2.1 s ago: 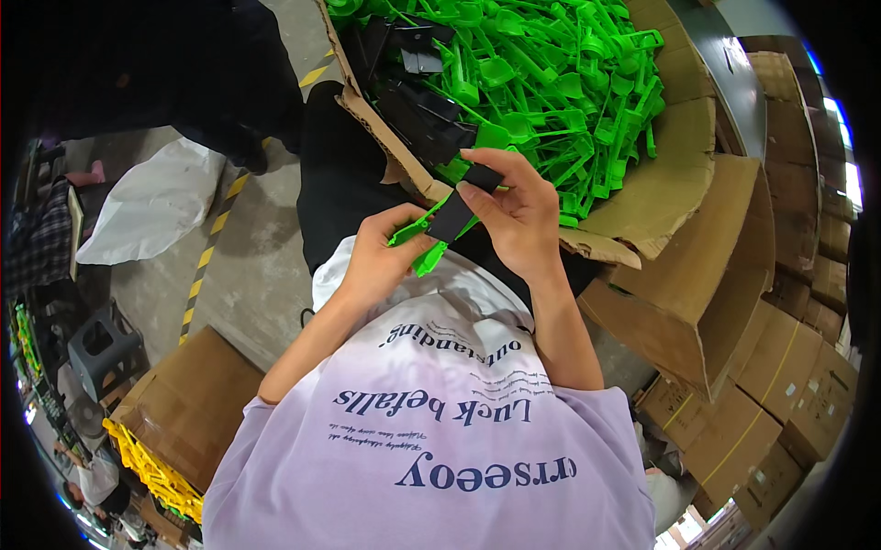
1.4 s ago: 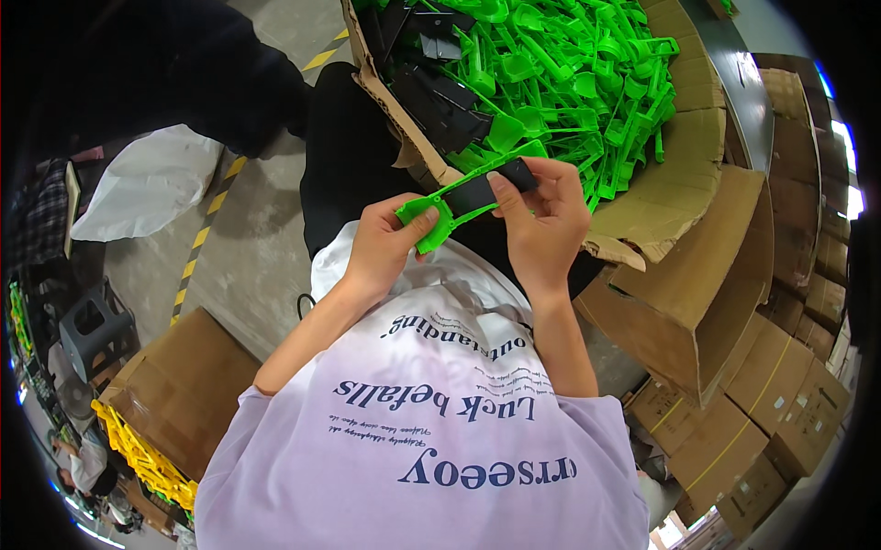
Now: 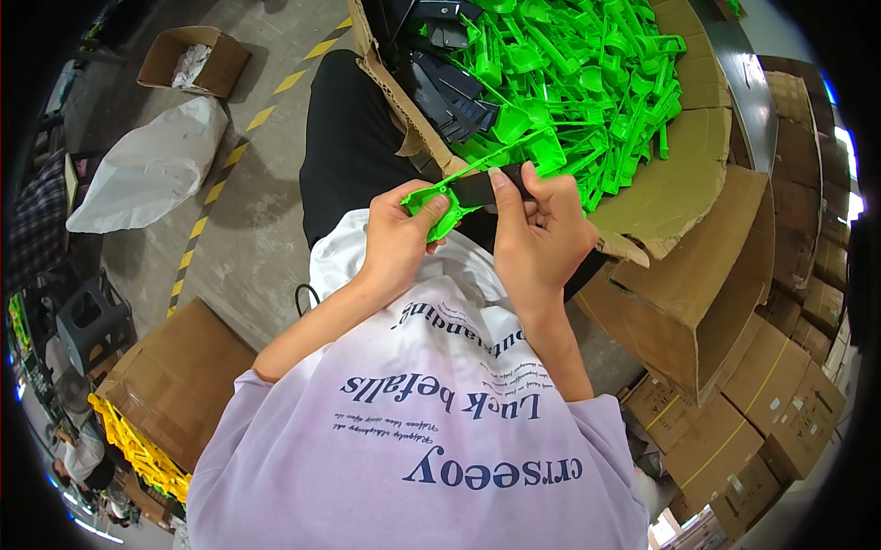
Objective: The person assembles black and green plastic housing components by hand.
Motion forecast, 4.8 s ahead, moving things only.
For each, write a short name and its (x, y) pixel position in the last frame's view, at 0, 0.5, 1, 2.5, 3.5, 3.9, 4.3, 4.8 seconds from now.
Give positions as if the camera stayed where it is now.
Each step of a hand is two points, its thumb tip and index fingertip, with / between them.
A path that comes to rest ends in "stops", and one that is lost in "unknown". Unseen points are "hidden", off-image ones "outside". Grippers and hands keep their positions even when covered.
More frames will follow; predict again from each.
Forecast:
green plastic housing frame: (478, 179) (484, 189) (489, 186) (489, 208) hidden hidden hidden hidden
black rectangular plastic panel: (489, 186) (500, 184) (496, 180) (496, 205) hidden hidden hidden hidden
green plastic housing frame: hidden hidden hidden hidden hidden hidden (570, 60) (474, 155)
left hand: (446, 197)/(453, 205) (450, 199)/(454, 208) (445, 191)/(446, 200) (475, 213)/(475, 210) (502, 227)/(507, 222) (474, 223)/(477, 233) (455, 206)/(461, 225) (454, 174)/(476, 177)
right hand: (498, 177)/(517, 189) (514, 167)/(535, 175) (546, 155)/(572, 150) (519, 207)/(525, 187) (732, 280)/(733, 282) (545, 82)/(555, 87) (595, 68)/(595, 79) (486, 218)/(515, 235)

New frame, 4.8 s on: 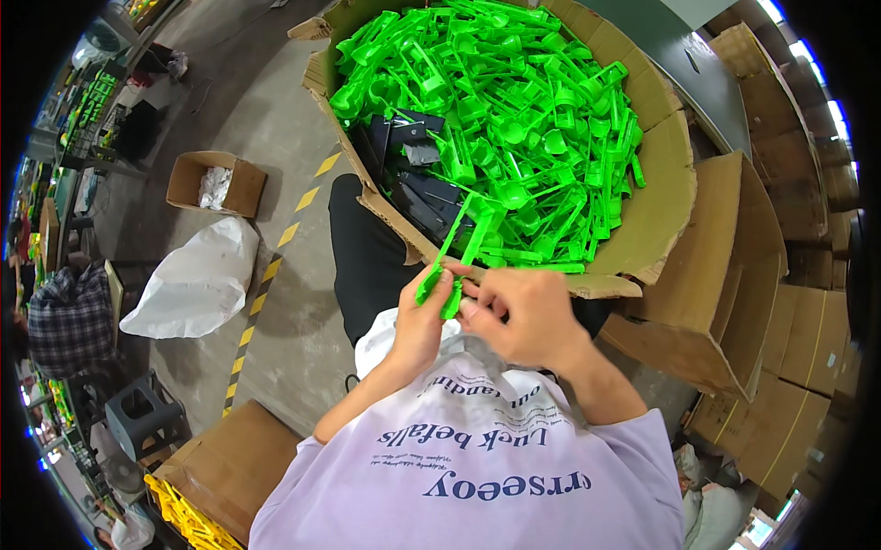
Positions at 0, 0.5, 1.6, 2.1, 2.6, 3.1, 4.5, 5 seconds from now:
green plastic housing frame: (458, 254) (452, 274) (454, 276) (457, 271) (458, 273) stops
black rectangular plastic panel: hidden (424, 151) (485, 228) (497, 234) (498, 234) (502, 237) (520, 261) (517, 260)
left hand: (449, 272)/(468, 269) (440, 298)/(446, 291) (445, 295)/(451, 298) (451, 294)/(455, 299) (453, 294)/(456, 299) (455, 294)/(457, 300) (450, 285)/(450, 298) (447, 286)/(446, 300)
right hand: (474, 301)/(501, 308) (416, 141)/(438, 135) (515, 191)/(474, 160) (506, 218)/(480, 160) (507, 211)/(483, 161) (508, 216)/(486, 165) (509, 231)/(501, 241) (534, 221)/(489, 247)

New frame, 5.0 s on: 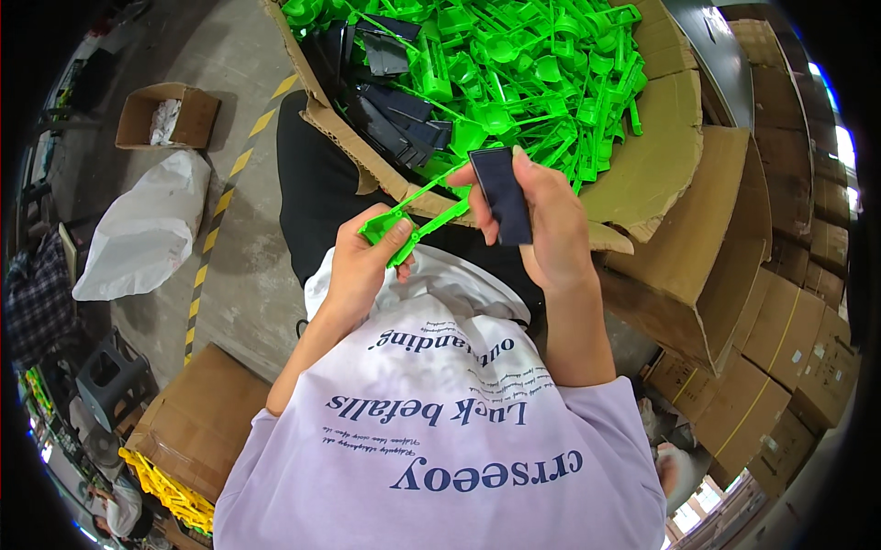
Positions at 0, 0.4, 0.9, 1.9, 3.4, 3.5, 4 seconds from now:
green plastic housing frame: (429, 209) (427, 204) (435, 200) (444, 207) (479, 233) (476, 249) (560, 239)
black rectangular plastic panel: (502, 197) (476, 203) (452, 197) (451, 205) (488, 230) (484, 247) (562, 243)
left hand: (409, 220)/(407, 237) (409, 222)/(413, 233) (413, 223)/(413, 231) (413, 219)/(415, 232) (461, 242)/(459, 251) (460, 252)/(461, 255) (535, 237)/(500, 168)
right hand: (531, 150)/(466, 177) (476, 222)/(462, 168) (454, 187)/(481, 164) (485, 187)/(496, 180) (511, 223)/(526, 202) (512, 238)/(520, 218) (609, 261)/(598, 251)

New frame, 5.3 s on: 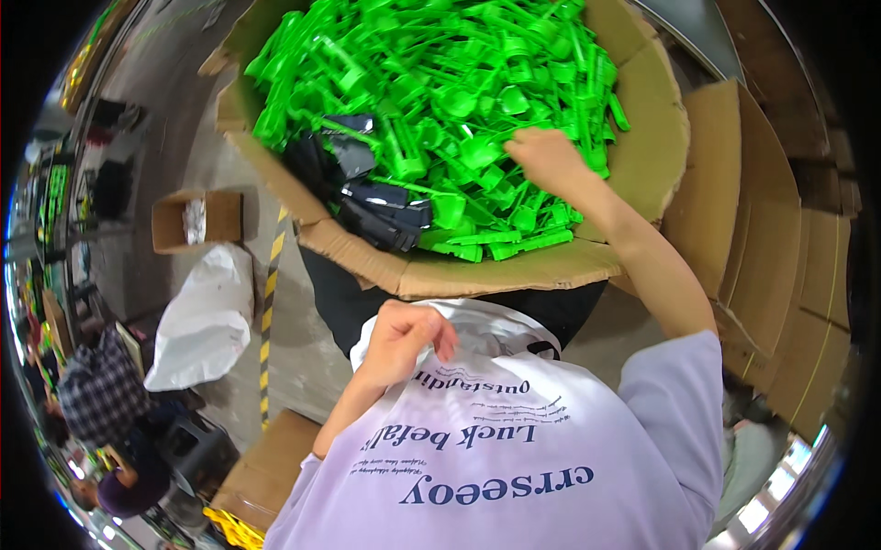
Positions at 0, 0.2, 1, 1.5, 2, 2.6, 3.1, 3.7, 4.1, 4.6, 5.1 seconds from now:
green plastic housing frame: (507, 146) (497, 221) (426, 288) (429, 284) (429, 281) (424, 290) (424, 287) (426, 286) (429, 281) stops
black rectangular plastic panel: (352, 155) (352, 155) (350, 158) (403, 156) (400, 218) (407, 266) (418, 269) (418, 275) (416, 290) (418, 296) (426, 289)
left hand: (435, 312)/(450, 339) (401, 291)/(431, 296) (409, 307)/(422, 324) (411, 305)/(422, 322) (410, 304)/(421, 319) (409, 303)/(420, 315) (408, 301)/(423, 314) (410, 302)/(424, 311) (409, 300)/(417, 303) (407, 302)/(413, 310) (414, 299)/(421, 305)
right hand: (527, 163)/(517, 155) (524, 229)/(515, 221) (384, 164)/(377, 159) (406, 100)/(399, 113) (400, 232)/(387, 191) (410, 240)/(406, 213) (422, 243)/(414, 220) (433, 251)/(442, 240) (438, 264)/(450, 250) (443, 264)/(452, 264) (454, 257)/(459, 249)

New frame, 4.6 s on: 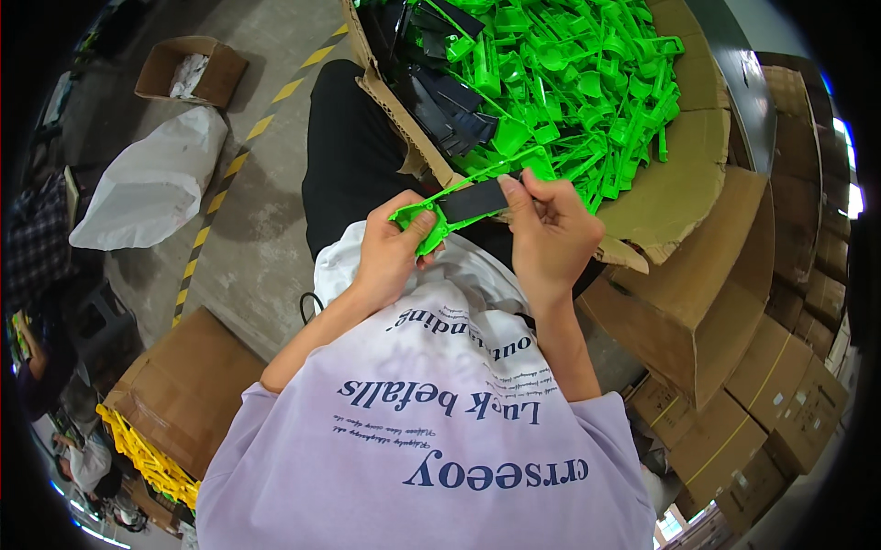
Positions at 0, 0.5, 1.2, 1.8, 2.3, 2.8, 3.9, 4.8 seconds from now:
green plastic housing frame: (468, 198) (481, 197) (486, 213) (493, 241) (539, 240) hidden hidden hidden
black rectangular plastic panel: (476, 201) (489, 196) (494, 211) (507, 238) (548, 243) hidden hidden hidden
green plastic housing frame: hidden hidden hidden hidden hidden hidden (548, 164) (477, 199)
left hand: (435, 210)/(437, 221) (443, 210)/(447, 219) (449, 218)/(451, 223) (455, 233)/(451, 244) (438, 199)/(464, 231) (468, 221)/(481, 250) (446, 197)/(478, 209) (455, 228)/(461, 250)
right hand: (510, 182)/(519, 186) (524, 180)/(533, 175) (528, 204)/(559, 196) (535, 244)/(547, 235) (645, 236)/(603, 219) (703, 205)/(688, 208) (538, 198)/(539, 188) (432, 116)/(467, 105)

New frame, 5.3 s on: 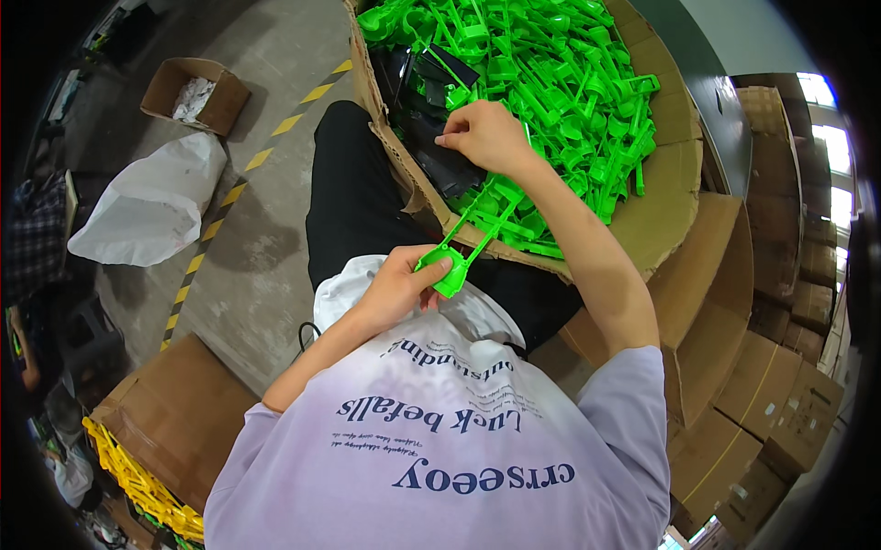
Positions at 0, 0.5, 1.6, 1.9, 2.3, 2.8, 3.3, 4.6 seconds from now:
green plastic housing frame: (472, 231) (481, 251) (485, 260) (485, 260) (485, 260) (471, 257) stops
black rectangular plastic panel: (447, 137) (487, 149) (456, 203) (454, 201) (462, 196) (469, 195) (467, 206) (463, 202)
left hand: (450, 260)/(453, 282) (450, 272)/(450, 280) (398, 171)/(412, 163) (417, 185)/(411, 173) (439, 233)/(433, 192) (449, 269)/(446, 255) (419, 212)/(421, 201) (439, 221)/(438, 223)
right hand: (440, 144)/(456, 141) (486, 160)/(488, 152) (467, 210)/(481, 186) (456, 213)/(471, 191) (466, 204)/(476, 189) (490, 187)/(488, 166) (486, 200)/(487, 178) (481, 202)/(484, 183)

